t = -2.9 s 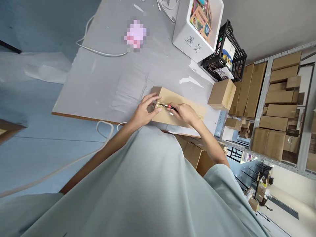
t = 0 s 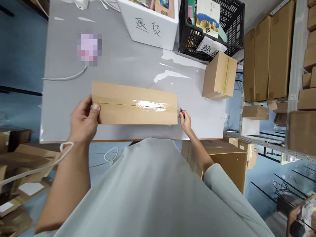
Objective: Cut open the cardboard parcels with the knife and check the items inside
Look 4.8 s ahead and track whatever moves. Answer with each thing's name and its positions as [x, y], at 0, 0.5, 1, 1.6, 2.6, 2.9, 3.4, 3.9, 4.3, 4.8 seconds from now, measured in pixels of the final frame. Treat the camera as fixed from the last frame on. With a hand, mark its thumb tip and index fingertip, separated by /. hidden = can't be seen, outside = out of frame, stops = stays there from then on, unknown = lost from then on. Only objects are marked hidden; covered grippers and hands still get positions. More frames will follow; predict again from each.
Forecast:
long cardboard box: [135, 105] [128, 99] [158, 112] [137, 116] [127, 115] [127, 116] [130, 116] [140, 120] [137, 116] [139, 115]
red and black utility knife: [182, 113] [180, 120] [189, 120] [171, 125] [114, 123] [116, 135] [188, 131] [188, 136] [184, 125] [179, 122]
left hand: [106, 105]/[98, 92] [79, 102]/[82, 100] [130, 109]/[130, 106] [113, 106]/[110, 97] [112, 107]/[111, 98] [112, 107]/[110, 98] [108, 106]/[109, 98] [123, 108]/[122, 89] [172, 117]/[175, 113] [172, 116]/[172, 114]
right hand: [181, 110]/[179, 113] [180, 113]/[177, 114] [185, 119]/[188, 114] [164, 123]/[170, 120] [107, 127]/[117, 114] [112, 139]/[118, 129] [182, 124]/[189, 122] [184, 133]/[185, 129] [181, 127]/[181, 117] [177, 125]/[178, 113]

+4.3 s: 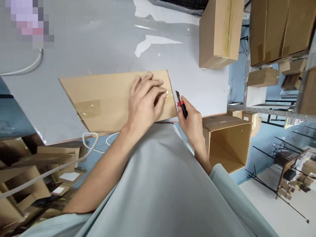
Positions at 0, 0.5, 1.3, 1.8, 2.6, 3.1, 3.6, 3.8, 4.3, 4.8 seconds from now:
long cardboard box: [121, 102] [122, 100] [124, 101] [113, 108] [143, 100] [130, 106] [130, 104] [130, 103] [132, 104] [139, 102]
red and black utility knife: [182, 105] [176, 102] [179, 115] [175, 102] [192, 100] [124, 109] [122, 106] [122, 106] [117, 109] [182, 99]
left hand: [166, 97]/[168, 92] [165, 95]/[165, 93] [164, 98]/[164, 92] [157, 104]/[156, 91] [105, 112]/[90, 84] [113, 118]/[108, 95] [123, 115]/[111, 93] [123, 115]/[111, 92] [120, 114]/[110, 92] [121, 112]/[107, 91]
right hand: [179, 107]/[177, 95] [173, 106]/[172, 92] [181, 118]/[178, 108] [170, 93]/[170, 97] [189, 97]/[189, 101] [115, 113]/[128, 110] [113, 110]/[125, 107] [112, 110]/[126, 106] [110, 109]/[119, 105] [181, 100]/[182, 99]

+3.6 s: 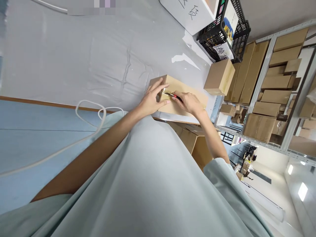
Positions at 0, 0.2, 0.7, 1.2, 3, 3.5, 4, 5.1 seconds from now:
long cardboard box: [179, 97] [179, 97] [181, 98] [181, 98] [187, 102] stops
red and black utility knife: [176, 97] [176, 97] [172, 97] [201, 106] [207, 109] [218, 114] [180, 109] [184, 121]
right hand: [173, 97]/[173, 98] [172, 97]/[173, 98] [174, 96]/[171, 95] [203, 106]/[200, 106] [211, 109]/[209, 105] [212, 112]/[212, 110] [179, 109]/[177, 108] [184, 120]/[183, 120]

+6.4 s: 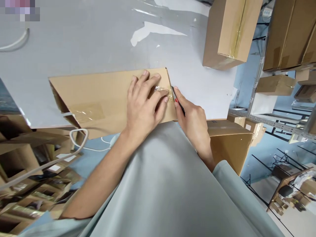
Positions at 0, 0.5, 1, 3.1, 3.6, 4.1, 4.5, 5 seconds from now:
long cardboard box: [115, 102] [109, 103] [109, 104] [128, 86] [119, 86] [119, 90] [109, 83] [105, 86]
red and black utility knife: [177, 101] [173, 98] hidden [195, 107] stops
right hand: [177, 104]/[172, 87] [172, 101]/[171, 86] [168, 108]/[173, 95] [167, 86]/[175, 85] [167, 91]/[179, 83] [148, 92]/[142, 71] [136, 55]/[139, 60] [133, 33]/[142, 47]

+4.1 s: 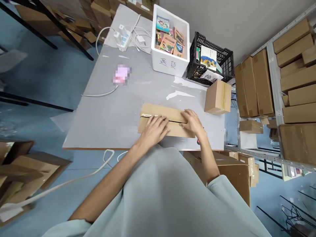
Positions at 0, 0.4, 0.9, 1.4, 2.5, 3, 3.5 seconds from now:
long cardboard box: [168, 121] [169, 117] [169, 119] [169, 123] [179, 116] [180, 117] [175, 118]
white paperback book: hidden hidden [178, 123] [178, 123] [189, 129] [183, 125] [183, 119]
left hand: [169, 128]/[171, 121] [171, 126]/[172, 119] [169, 138]/[168, 141] [168, 146]/[169, 147] [193, 122]/[195, 122] [181, 118]/[179, 122] [179, 109]/[178, 108]
right hand: [181, 123]/[180, 113] [185, 107]/[182, 108] [184, 100]/[183, 104] [180, 100]/[180, 104] [200, 124]/[199, 118] [199, 124]/[198, 117] [196, 121]/[195, 115]

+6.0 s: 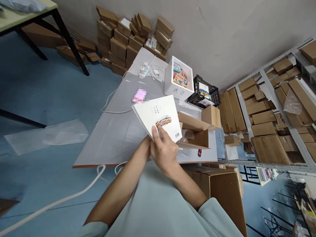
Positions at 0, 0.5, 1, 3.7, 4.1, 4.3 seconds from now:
white paperback book: [159, 119] [186, 110] [206, 118] [205, 121] [205, 120] [202, 119]
left hand: [167, 130]/[168, 125] [182, 114]/[176, 114] [214, 133]/[223, 129] [199, 117]/[194, 119] [200, 119]/[195, 120] [204, 119]/[196, 121]
right hand: [156, 138]/[152, 127] [197, 113]/[192, 115] unknown

